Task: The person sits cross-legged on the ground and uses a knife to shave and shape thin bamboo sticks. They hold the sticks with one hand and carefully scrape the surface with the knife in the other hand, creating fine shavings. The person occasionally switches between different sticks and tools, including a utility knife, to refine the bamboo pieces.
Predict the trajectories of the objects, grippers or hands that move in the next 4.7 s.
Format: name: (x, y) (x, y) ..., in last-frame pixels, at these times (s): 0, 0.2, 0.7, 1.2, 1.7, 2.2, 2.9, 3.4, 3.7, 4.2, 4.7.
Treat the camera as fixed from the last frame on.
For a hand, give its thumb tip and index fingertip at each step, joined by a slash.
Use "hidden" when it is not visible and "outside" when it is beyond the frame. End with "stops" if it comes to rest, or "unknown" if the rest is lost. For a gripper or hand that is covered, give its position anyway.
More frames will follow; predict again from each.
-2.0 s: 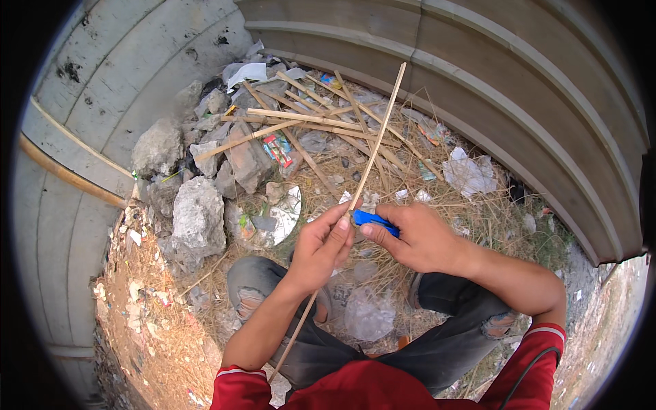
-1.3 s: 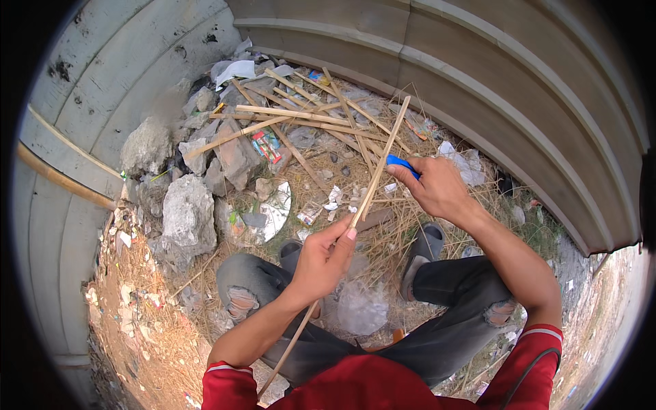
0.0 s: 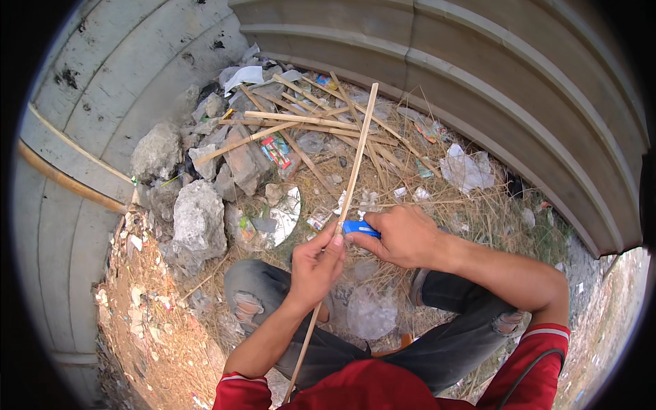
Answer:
long thin bamboo stick: (337, 232) (356, 249) (339, 237) (330, 232) (340, 253) (331, 235) (344, 257) (337, 239) (326, 235) (351, 254) (333, 237)
blue utility knife: (364, 230) (428, 132) (423, 142) (355, 228) (484, 128) (354, 239) (470, 115) (368, 190) (349, 241) (421, 127) (389, 184)
left hand: (339, 238)/(344, 219) (352, 267)/(357, 244) (330, 254)/(347, 244) (332, 240)/(346, 232) (336, 268)/(352, 259) (329, 248)/(340, 233) (341, 277)/(350, 260) (333, 256)/(345, 240) (326, 250)/(331, 230) (348, 277)/(352, 254) (327, 255)/(343, 241)
right hand: (356, 232)/(379, 232) (421, 135)/(435, 156) (414, 146)/(433, 169) (350, 239)/(373, 231) (478, 124)/(486, 148) (345, 244)/(369, 239) (461, 110)/(463, 136) (345, 210)/(364, 212) (339, 250)/(361, 240) (412, 127)/(426, 146) (376, 187)/(396, 199)

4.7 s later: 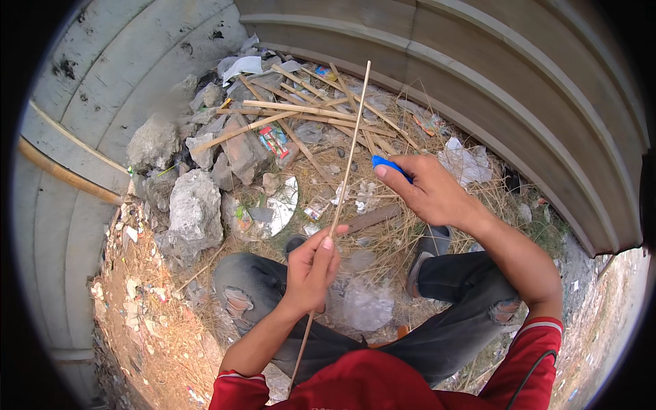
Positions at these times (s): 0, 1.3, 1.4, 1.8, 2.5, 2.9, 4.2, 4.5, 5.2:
long thin bamboo stick: (335, 223) (328, 226) (327, 227) (344, 239) (340, 240) (367, 265) (334, 224) (354, 242) (354, 244)
blue utility knife: (394, 170) (349, 232) (352, 225) (461, 111) (398, 151) (470, 110) (357, 223) (428, 129) (468, 109)
left hand: (328, 241)/(344, 228) (322, 235)/(341, 231) (321, 231)/(340, 229) (336, 254)/(353, 247) (337, 252)/(348, 238) (353, 275)/(364, 261) (334, 239)/(339, 220) (350, 258)/(356, 240) (351, 261)/(352, 241)
right hand: (381, 172)/(399, 186) (342, 238)/(367, 237) (344, 228)/(368, 227) (457, 109)/(465, 136) (388, 153)/(407, 158) (462, 106)/(472, 125) (350, 233)/(369, 221) (417, 126)/(430, 141) (445, 108)/(440, 113)

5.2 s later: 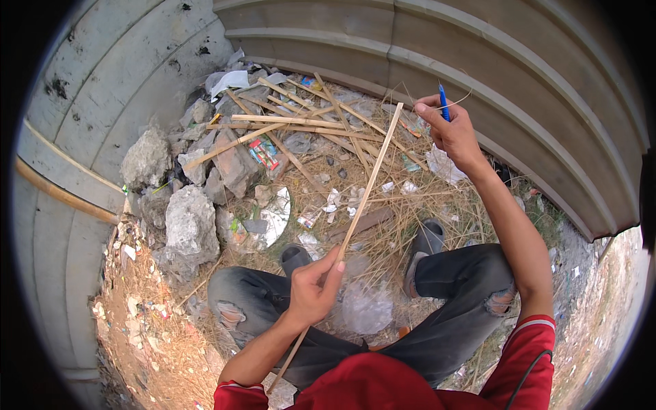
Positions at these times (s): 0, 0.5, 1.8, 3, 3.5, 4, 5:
long thin bamboo stick: (343, 248) (347, 245) (336, 241) (344, 247) (338, 238) (331, 229) (331, 237)
blue utility knife: (445, 107) (436, 117) (399, 149) (435, 115) (384, 152) (365, 197) (439, 113)
left hand: (341, 265)/(342, 245) (346, 266)/(344, 246) (330, 260)/(336, 241) (333, 270)/(345, 257) (326, 258)/(347, 248) (325, 249)/(336, 230) (328, 258)/(335, 238)
right hand: (421, 108)/(418, 114) (411, 121)/(416, 97) (389, 154)/(401, 156) (409, 106)/(402, 117) (358, 169)/(370, 176) (346, 212)/(365, 213) (433, 117)/(442, 139)

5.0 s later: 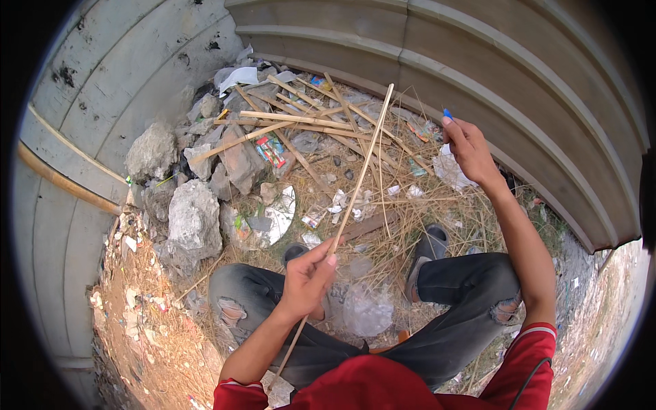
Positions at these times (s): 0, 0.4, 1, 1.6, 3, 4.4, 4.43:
blue utility knife: (449, 119) (373, 187) (407, 162) (423, 150) (383, 199) (384, 173) (380, 182)
right hand: (443, 122)/(451, 145) (369, 186)/(387, 186) (398, 164)/(409, 167) (411, 149)/(422, 158) (371, 210)/(385, 208) (357, 198)/(367, 199) (355, 206)/(367, 205)

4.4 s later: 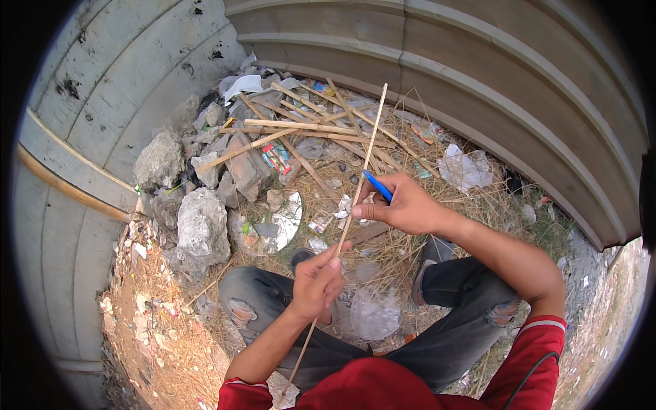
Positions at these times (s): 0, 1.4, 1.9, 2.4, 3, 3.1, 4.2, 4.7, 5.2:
long thin bamboo stick: (342, 239) (324, 233) (348, 251) (341, 241) (348, 241) (344, 241) (360, 252) (360, 245) (339, 235)
blue utility knife: (380, 189) (348, 220) (410, 138) (456, 127) (398, 174) (394, 174) (463, 117) (429, 146) (368, 218)
left hand: (336, 261)/(348, 241) (329, 253)/(325, 230) (351, 268)/(350, 246) (339, 273)/(336, 246) (343, 272)/(344, 247) (340, 272)/(341, 247) (352, 279)/(353, 254) (352, 273)/(355, 246) (333, 256)/(348, 236)
right hand: (356, 214)/(368, 212) (341, 232)/(362, 221) (403, 134)/(414, 141) (438, 118)/(430, 129) (387, 174)/(402, 178) (381, 180)/(399, 181) (438, 107)/(433, 121) (395, 165)/(407, 169) (356, 230)/(384, 220)

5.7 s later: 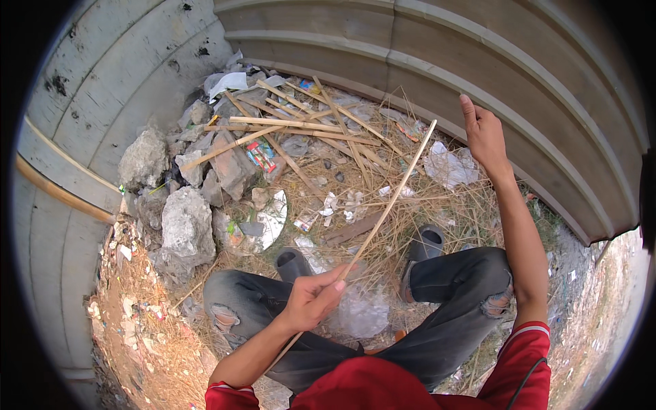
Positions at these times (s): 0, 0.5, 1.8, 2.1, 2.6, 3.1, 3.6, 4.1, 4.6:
long thin bamboo stick: (355, 260) (330, 237) (335, 237) (331, 238) (321, 239) (342, 249) (343, 248) (344, 242) (323, 242)
blue utility knife: (364, 208) (371, 202) (384, 197) (361, 215) (349, 227) (407, 150) (408, 148) (408, 146) (347, 227)
left hand: (341, 286)/(353, 264) (325, 262)/(332, 240) (318, 256)/(343, 246) (319, 252)/(342, 239) (312, 250)/(334, 236) (327, 267)/(348, 256) (329, 268)/(347, 255) (333, 266)/(346, 248) (321, 256)/(329, 234)
right hand: (461, 97)/(470, 126) (364, 211)/(380, 205) (360, 217)/(381, 215) (354, 220)/(377, 220) (344, 237)/(366, 226) (393, 153)/(412, 169) (440, 116)/(439, 135) (379, 149)/(381, 162) (337, 238)/(361, 227)

